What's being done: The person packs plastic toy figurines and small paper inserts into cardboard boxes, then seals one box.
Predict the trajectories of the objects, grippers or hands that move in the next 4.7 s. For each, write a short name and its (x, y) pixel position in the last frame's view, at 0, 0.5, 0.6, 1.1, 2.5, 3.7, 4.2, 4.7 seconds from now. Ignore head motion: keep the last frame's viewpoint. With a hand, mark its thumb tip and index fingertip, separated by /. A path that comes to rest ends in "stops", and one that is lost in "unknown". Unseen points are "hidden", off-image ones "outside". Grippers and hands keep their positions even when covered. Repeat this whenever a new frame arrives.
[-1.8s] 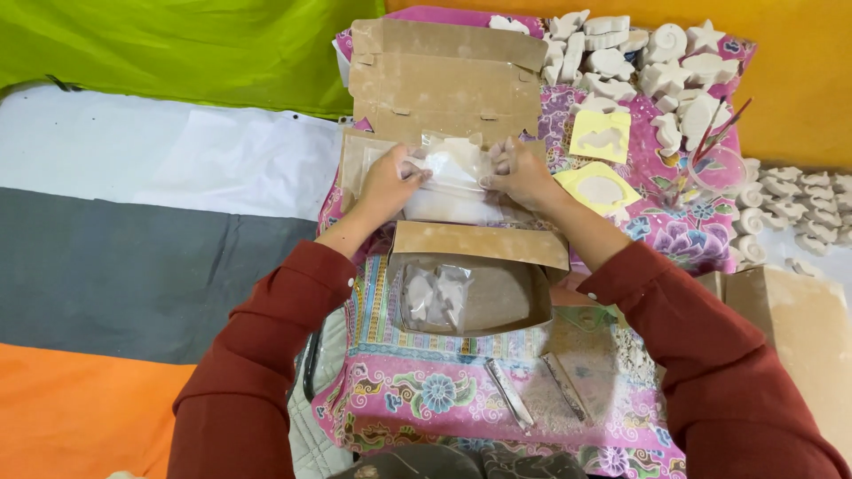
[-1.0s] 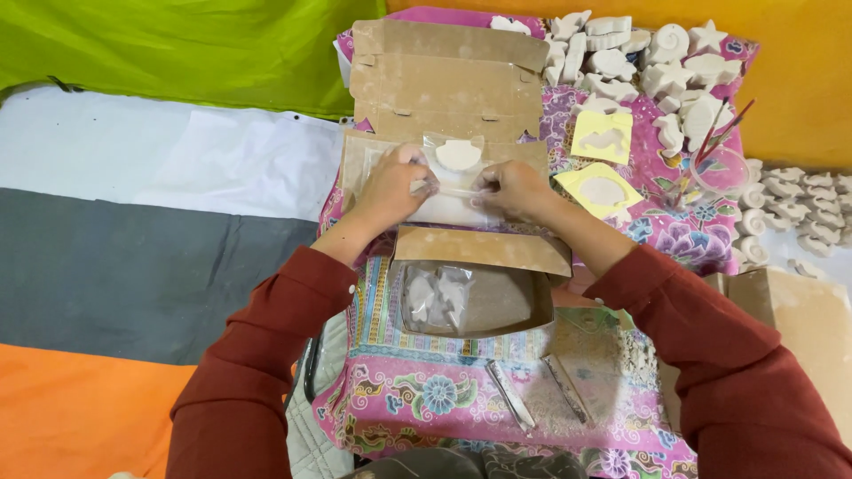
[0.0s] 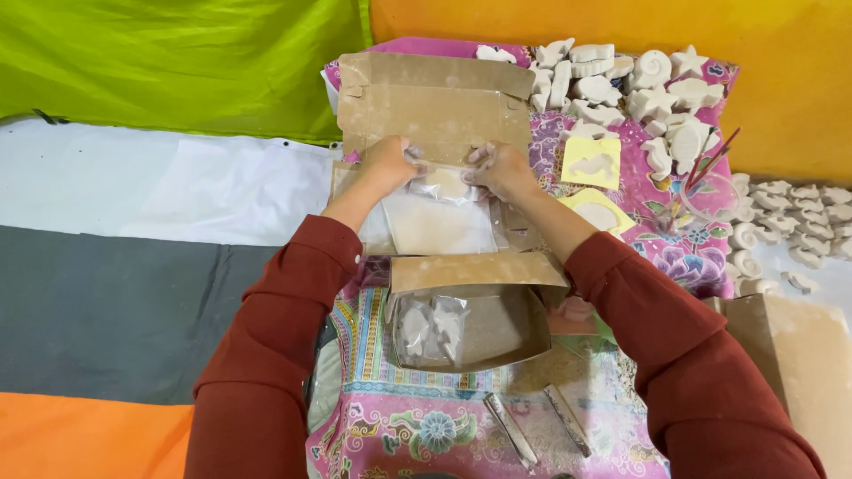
white shell figurine in a clear plastic bag: (445, 184) (443, 182) (442, 182) (447, 184) (498, 370) (484, 322) stops
left hand: (426, 171)/(420, 160) (421, 168)/(411, 160) (425, 166)/(416, 151) (441, 198)/(442, 162) (506, 419)/(505, 422) (453, 400)/(451, 388) (474, 392)/(457, 360) (476, 387)/(456, 359)
right hand: (465, 177)/(471, 161) (460, 182)/(461, 168) (457, 184)/(460, 170) (457, 197)/(461, 172) (510, 396)/(505, 393) (475, 334)/(494, 313) (485, 339)/(476, 319) (475, 341)/(474, 315)

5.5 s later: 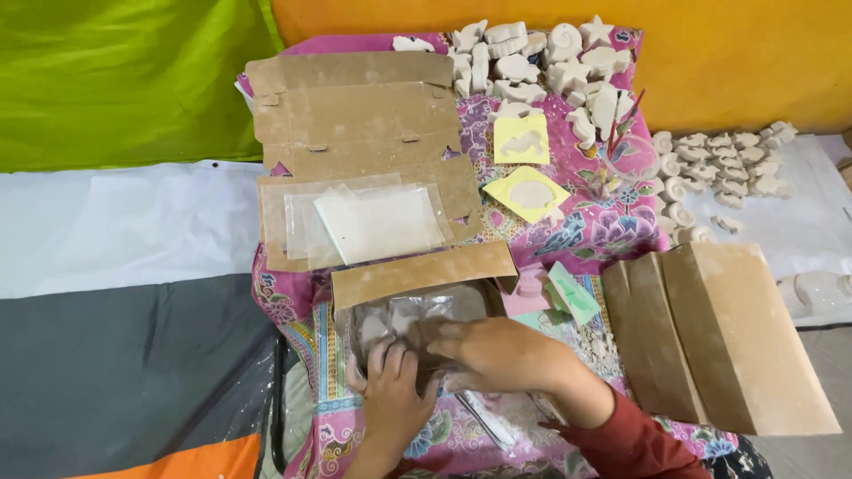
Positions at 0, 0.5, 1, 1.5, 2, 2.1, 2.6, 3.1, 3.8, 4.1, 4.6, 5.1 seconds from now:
white seahorse figurine: (479, 68) (479, 68) (478, 65) (494, 10) (482, 378) (484, 397) (443, 374) (461, 380) (504, 353) stops
rolled sandpaper stick: (539, 394) (539, 394) (539, 394) (539, 394) (533, 387) (532, 386) (527, 379) (529, 371) (565, 359) (551, 347) (545, 356) (535, 389)
left hand: (440, 373)/(417, 359) (434, 380)/(427, 382) (431, 371)/(425, 377) (437, 380)/(432, 380) (468, 421)/(462, 375) (479, 427)/(476, 396) (438, 376)/(442, 368) (456, 379)/(461, 377) (506, 347)/(504, 334) (496, 331)/(502, 330) (460, 318)/(510, 325) (444, 314)/(518, 313)
right hand: (451, 379)/(440, 350) (469, 17)/(479, 20) (471, 69)/(483, 47) (490, 24)/outside (486, 402)/(501, 343) (486, 425)/(501, 374) (524, 409)/(530, 388) (541, 409)/(548, 384) (564, 381)/(573, 381) (561, 365)/(562, 360) (548, 376)/(545, 376) (524, 395)/(524, 395)

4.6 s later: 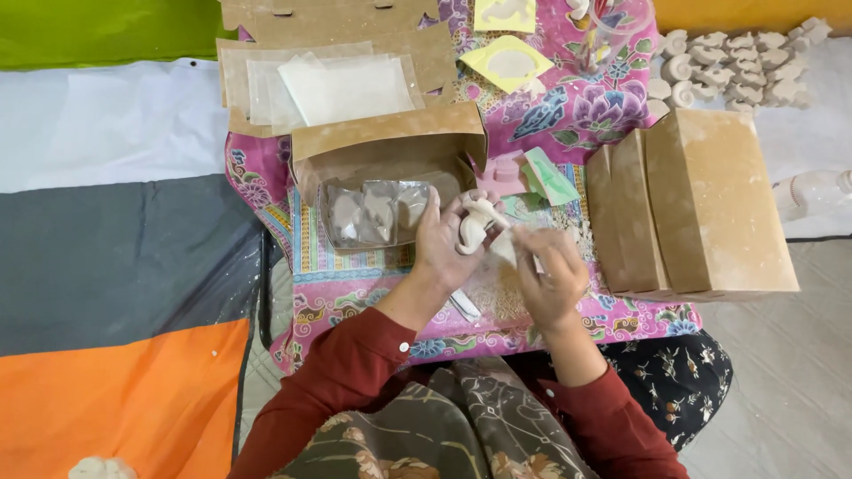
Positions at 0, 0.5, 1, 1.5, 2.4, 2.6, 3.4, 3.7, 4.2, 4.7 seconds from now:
white seahorse figurine: (475, 226) (469, 223) (461, 225) (462, 224) (456, 230) (453, 227) (453, 221) (465, 220) (459, 226) (456, 229)
rolled sandpaper stick: (515, 237) (503, 268) (503, 228) (492, 260) (496, 238) (480, 260) (472, 259) (499, 250) (481, 216) (482, 225)
left hand: (427, 187)/(477, 195) (411, 182)/(485, 182) (407, 187)/(478, 187) (404, 183)/(477, 183) (397, 191)/(472, 191) (396, 190)/(469, 190) (410, 191)/(467, 190) (442, 200)/(476, 178) (458, 193)/(471, 181) (458, 194)/(470, 185)
right hand: (510, 241)/(507, 239) (485, 259)/(484, 258) (514, 242)/(502, 230) (488, 256)/(478, 247) (503, 246)/(487, 232) (477, 263)/(462, 250) (484, 263)/(472, 251) (496, 247)/(489, 231) (495, 226)/(487, 229) (485, 232)/(485, 221)

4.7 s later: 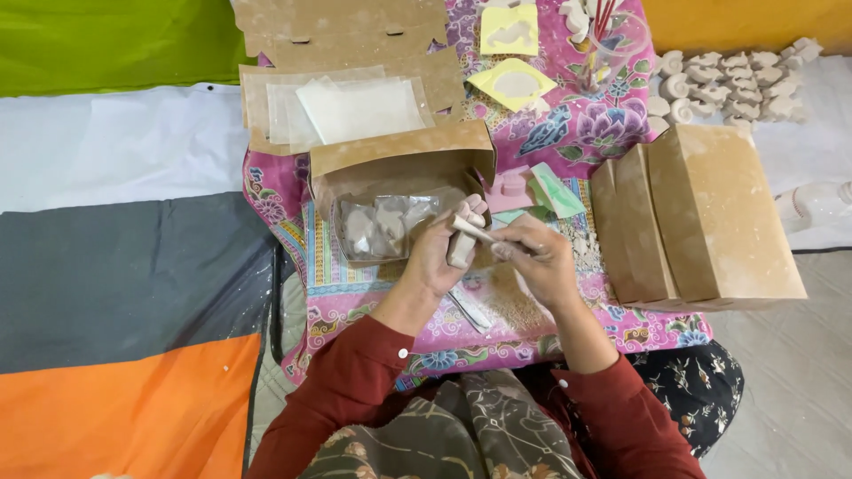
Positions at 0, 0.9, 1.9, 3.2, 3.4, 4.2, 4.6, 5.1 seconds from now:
white seahorse figurine: (465, 241) (458, 226) (465, 236) (472, 232) (466, 237) (463, 224) (480, 231) (474, 233)
rolled sandpaper stick: (490, 237) (484, 252) (474, 261) (484, 252) (495, 251) stops
left hand: (466, 207)/(477, 198) (456, 191)/(467, 181) (470, 197)/(482, 193) (477, 199)/(483, 191) (476, 208)/(463, 196) (455, 204)/(468, 178) (471, 199)/(490, 189) (466, 199)/(486, 190)
right hand: (493, 243)/(494, 232) (489, 253)/(484, 246) (475, 264)/(474, 254) (487, 255)/(488, 245) (492, 258)/(494, 248) (496, 256)/(497, 251) (497, 260)/(493, 256) (503, 251)/(496, 244)

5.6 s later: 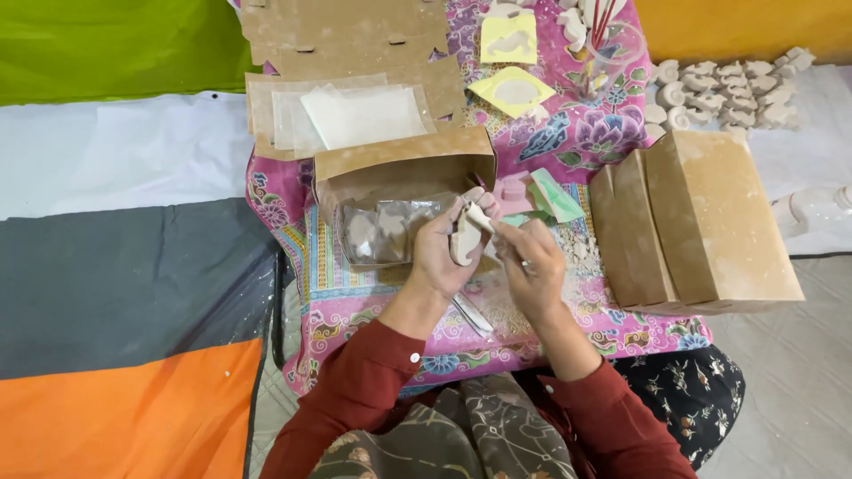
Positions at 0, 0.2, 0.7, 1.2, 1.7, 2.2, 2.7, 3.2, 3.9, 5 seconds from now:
rolled sandpaper stick: (495, 232) (485, 250) (499, 231) (480, 259) (503, 235) (491, 245) (500, 240) (492, 256) (493, 249) (495, 244)
left hand: (459, 198)/(480, 189) (455, 193)/(475, 186) (464, 194)/(484, 187) (458, 192)/(475, 185) (467, 197)/(475, 186) (450, 190)/(479, 186) (400, 195)/(485, 195) (408, 204)/(482, 203) (404, 192)/(483, 194) (391, 196)/(469, 199)
right hand: (500, 242)/(494, 232) (497, 249)/(488, 242) (504, 239)/(494, 230) (488, 261)/(475, 253) (509, 243)/(498, 233) (493, 253)/(484, 244) (505, 243)/(496, 233) (498, 266)/(484, 259) (502, 252)/(490, 246) (504, 252)/(498, 244)

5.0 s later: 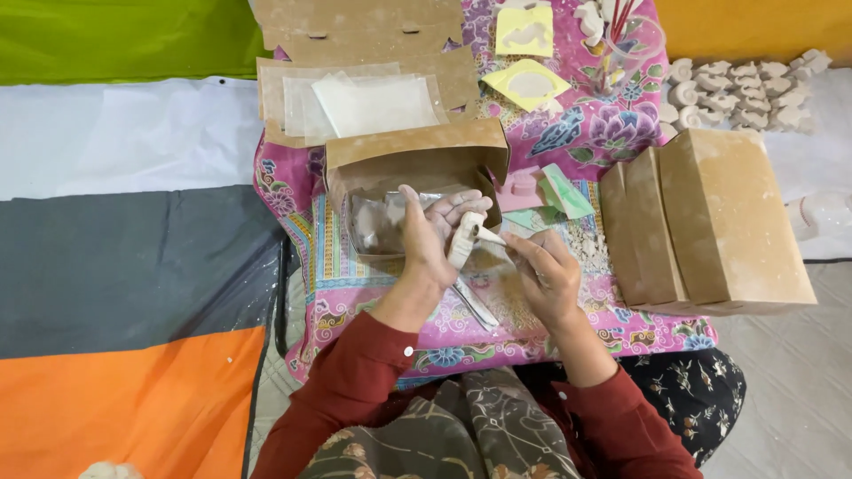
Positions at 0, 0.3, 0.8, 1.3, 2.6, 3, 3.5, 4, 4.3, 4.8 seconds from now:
white seahorse figurine: (465, 239) (476, 250) (490, 255) (492, 255) (488, 255) (487, 256) (490, 259) (486, 259) (487, 255) (494, 251)
rolled sandpaper stick: (505, 242) (497, 242) (507, 263) (517, 274) (500, 265) (502, 250) (504, 253) (492, 270) (487, 269) (507, 250)
left hand: (402, 191)/(480, 196) (419, 193)/(493, 204) (437, 201)/(504, 212) (470, 202)/(507, 215) (493, 222)/(502, 219) (493, 227)/(496, 225) (495, 226)/(503, 222) (493, 228)/(502, 226) (493, 224)/(501, 224) (500, 222)/(508, 219)
right hand: (514, 251)/(508, 242) (504, 250)/(496, 241) (511, 265)/(504, 256) (521, 276)/(517, 266) (501, 268)/(503, 261) (504, 259)/(506, 252) (500, 266)/(502, 258) (494, 269)/(495, 260) (492, 273)/(494, 260) (506, 259)/(509, 244)

